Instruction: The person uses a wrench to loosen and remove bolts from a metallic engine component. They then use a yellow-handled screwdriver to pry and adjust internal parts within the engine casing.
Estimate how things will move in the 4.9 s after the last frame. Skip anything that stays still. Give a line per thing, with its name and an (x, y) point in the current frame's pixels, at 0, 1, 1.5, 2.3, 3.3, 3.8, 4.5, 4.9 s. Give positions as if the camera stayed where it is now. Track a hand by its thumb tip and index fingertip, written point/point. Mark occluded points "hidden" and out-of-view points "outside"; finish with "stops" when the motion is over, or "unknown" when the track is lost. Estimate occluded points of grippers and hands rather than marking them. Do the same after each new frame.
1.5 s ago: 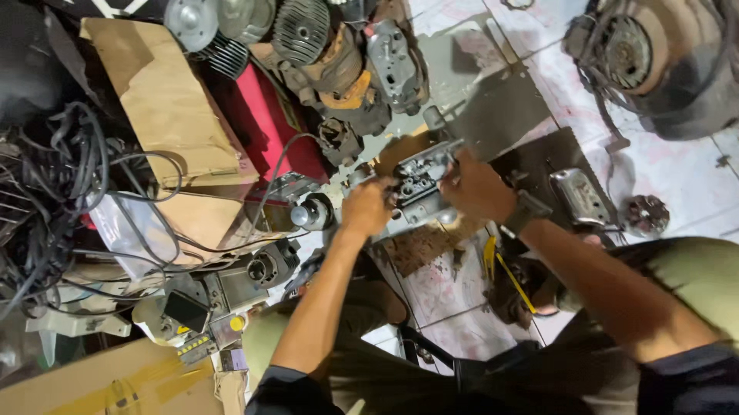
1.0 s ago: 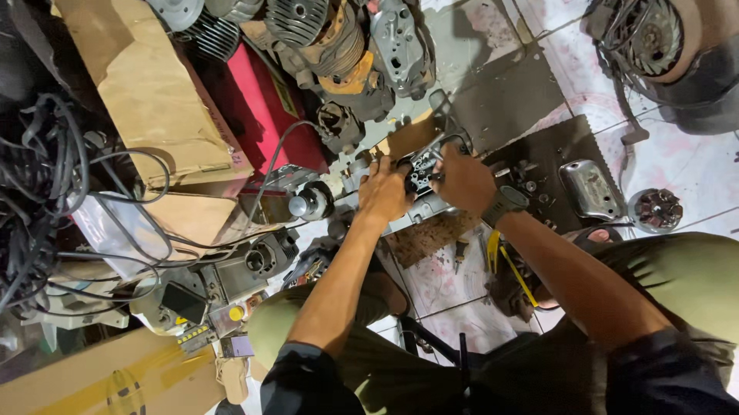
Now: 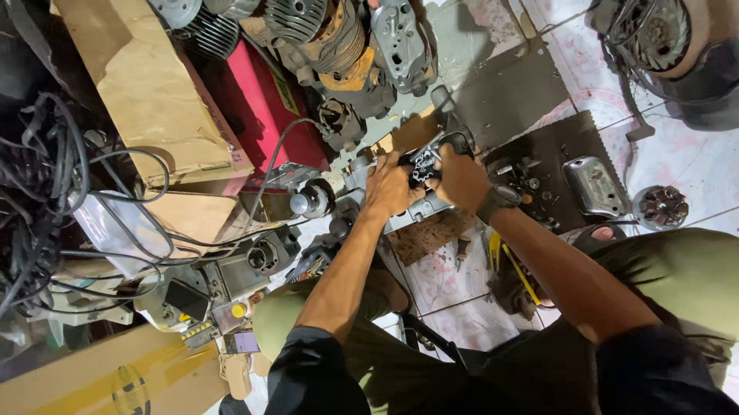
grey metal carburetor: (423, 166) (437, 165) (455, 192) (459, 206) (466, 205) (473, 204) (498, 207) (485, 199)
T-handle socket wrench: (433, 143) (505, 129) (519, 158) (521, 165) (541, 173) (539, 173) (572, 183) (600, 177)
left hand: (420, 190)/(412, 177) (434, 190)/(421, 169) (454, 215)/(442, 194) (467, 224)/(454, 201) (474, 219)/(462, 200) (484, 220)/(471, 202) (518, 228)/(501, 205) (497, 220)/(478, 162)
right hand: (433, 180)/(443, 166) (475, 155)/(488, 151) (466, 183)/(487, 175) (467, 191)/(488, 174) (468, 189)/(487, 167) (473, 192)/(498, 167) (504, 193)/(514, 178) (555, 181)/(579, 195)

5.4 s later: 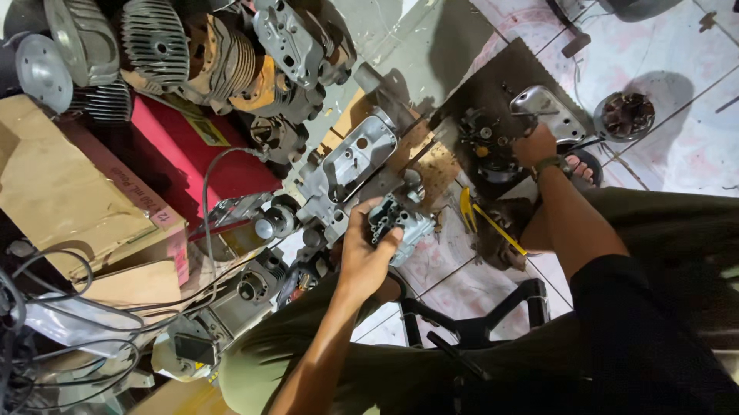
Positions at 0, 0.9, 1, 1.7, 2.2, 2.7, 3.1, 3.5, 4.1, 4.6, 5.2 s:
grey metal carburetor: (400, 225) (393, 221) (391, 219) (381, 236) (363, 255) (365, 278) (385, 307) (397, 276) (378, 272) (378, 282) (390, 275)
T-handle socket wrench: (527, 123) (509, 120) (507, 123) (503, 147) stops
yellow and black screwdriver: (438, 221) (438, 221) (438, 221) (438, 221) (438, 221) (430, 219) (468, 188) (483, 227) (454, 262) (454, 303) (436, 308)
left hand: (399, 232)/(379, 197) (381, 220)/(375, 193) (392, 218)/(379, 191) (389, 241)/(361, 204) (366, 262)/(344, 224) (356, 293)/(344, 239) (413, 346)/(352, 256) (417, 315)/(369, 243) (368, 298)/(351, 236) (343, 298)/(365, 251) (345, 277)/(377, 248)
right hand: (521, 137)/(529, 136) (520, 139)/(521, 129) (518, 142)/(519, 130) (474, 176)/(469, 161) (435, 218)/(438, 213) (441, 231)/(441, 224) (473, 205)/(459, 186) (493, 234)/(476, 222) (468, 273)/(438, 244) (454, 316)/(450, 285) (435, 320)/(427, 296)

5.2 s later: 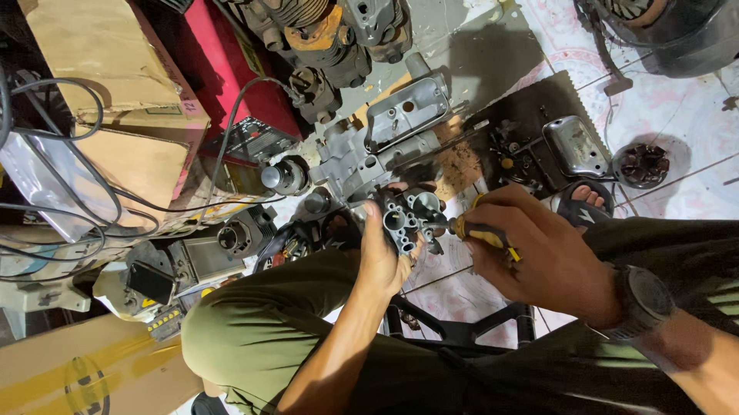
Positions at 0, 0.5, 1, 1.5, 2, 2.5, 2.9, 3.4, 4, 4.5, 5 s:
grey metal carburetor: (412, 219) (401, 222) (402, 235) (421, 251) (427, 254) (427, 253) (426, 255) (427, 256) (429, 257) (426, 259) (435, 242)
yellow and black screwdriver: (476, 232) (484, 206) (496, 237) (490, 224) (480, 224) (488, 214) (478, 230) (487, 221) (478, 231) (487, 216) (502, 191)
left hand: (368, 204)/(404, 192) (374, 198)/(402, 190) (371, 198)/(386, 191) (390, 207)/(408, 213) (417, 223)/(419, 218) (411, 217)/(418, 216) (417, 223)/(419, 222) (406, 217)/(409, 179) (416, 228)/(417, 227) (409, 219)/(398, 175) (454, 263)/(418, 203)
right hand: (470, 247)/(471, 216) (485, 224)/(499, 211) (493, 252)/(495, 222) (488, 238)/(486, 207) (475, 239)/(478, 209) (487, 231)/(489, 199) (469, 246)/(472, 211) (485, 238)/(485, 203) (470, 246)/(470, 213) (483, 232)/(485, 201) (503, 198)/(503, 175)

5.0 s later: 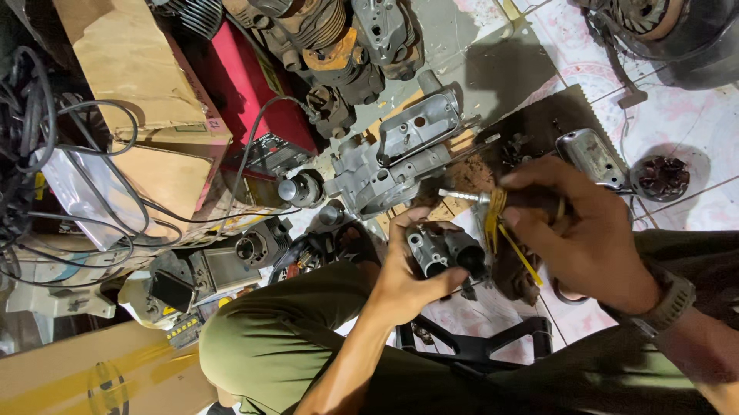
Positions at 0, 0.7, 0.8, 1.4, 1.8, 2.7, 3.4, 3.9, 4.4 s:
yellow and black screwdriver: (508, 202) (513, 199) (508, 201) (497, 200) (495, 207) stops
left hand: (464, 273)/(428, 214) (473, 284)/(443, 221) (470, 282)/(440, 221) (472, 281)/(444, 222) (471, 279)/(443, 222) (476, 286)/(449, 229) stops
right hand: (511, 209)/(510, 187) (505, 223)/(539, 169) (496, 228)/(531, 169) (487, 226)/(522, 167) (480, 232)/(514, 177) (488, 233)/(490, 178) (503, 220)/(486, 171) (494, 226)/(483, 178) (487, 227)/(483, 181)

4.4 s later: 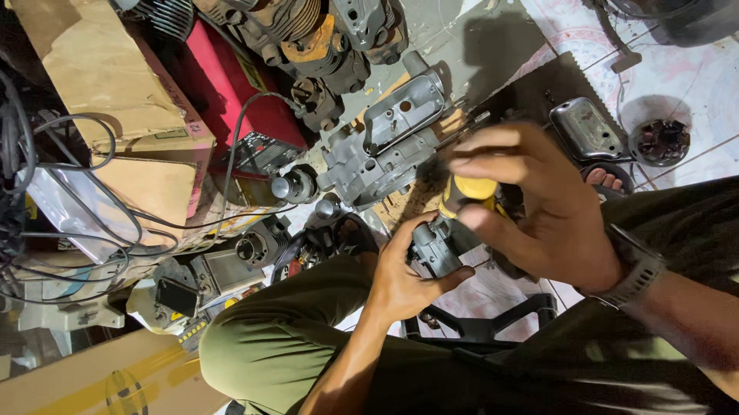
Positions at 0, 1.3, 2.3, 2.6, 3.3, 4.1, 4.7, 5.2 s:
grey metal carburetor: (442, 246) (445, 246) (448, 248) (451, 248) (450, 249) (451, 251) stops
right hand: (465, 212)/(456, 166) (466, 204)/(461, 169) (473, 196)/(459, 160) (483, 189)/(462, 158) (485, 185)/(460, 147) (475, 201)/(464, 150) (480, 194)/(465, 153) (490, 186)/(476, 139)

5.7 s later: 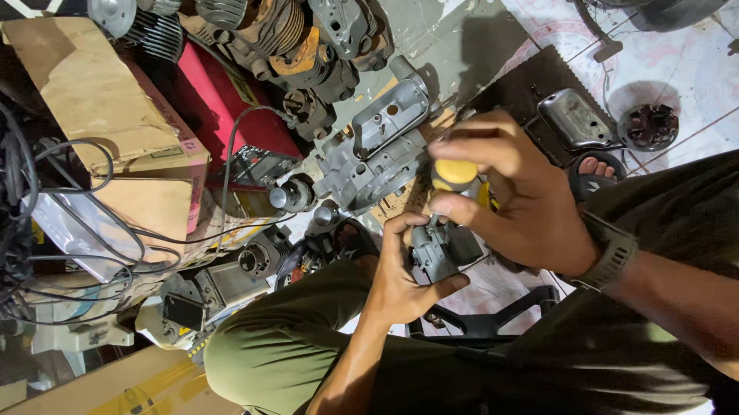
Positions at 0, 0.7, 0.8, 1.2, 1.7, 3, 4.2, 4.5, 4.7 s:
grey metal carburetor: (443, 251) (451, 253) (451, 253) (446, 250) (480, 243) (460, 198) (435, 209) (419, 207) (415, 208)
yellow and black screwdriver: (451, 182) (464, 170) (465, 171) (472, 171) (496, 182) (567, 137) (524, 153) (504, 195) (492, 201)
left hand: (461, 278)/(423, 220) (466, 282)/(437, 223) (466, 284)/(435, 225) (463, 279)/(438, 221) (501, 278)/(472, 220) (453, 201)/(440, 179) (394, 188)/(401, 180) (379, 186)/(397, 183) (376, 187)/(394, 183)
right hand: (439, 203)/(440, 149) (462, 183)/(462, 134) (464, 182)/(461, 136) (442, 236)/(434, 211) (484, 225)/(481, 214) (554, 139)/(557, 139) (518, 157)/(528, 114) (497, 204)/(495, 168) (482, 213)/(482, 184)

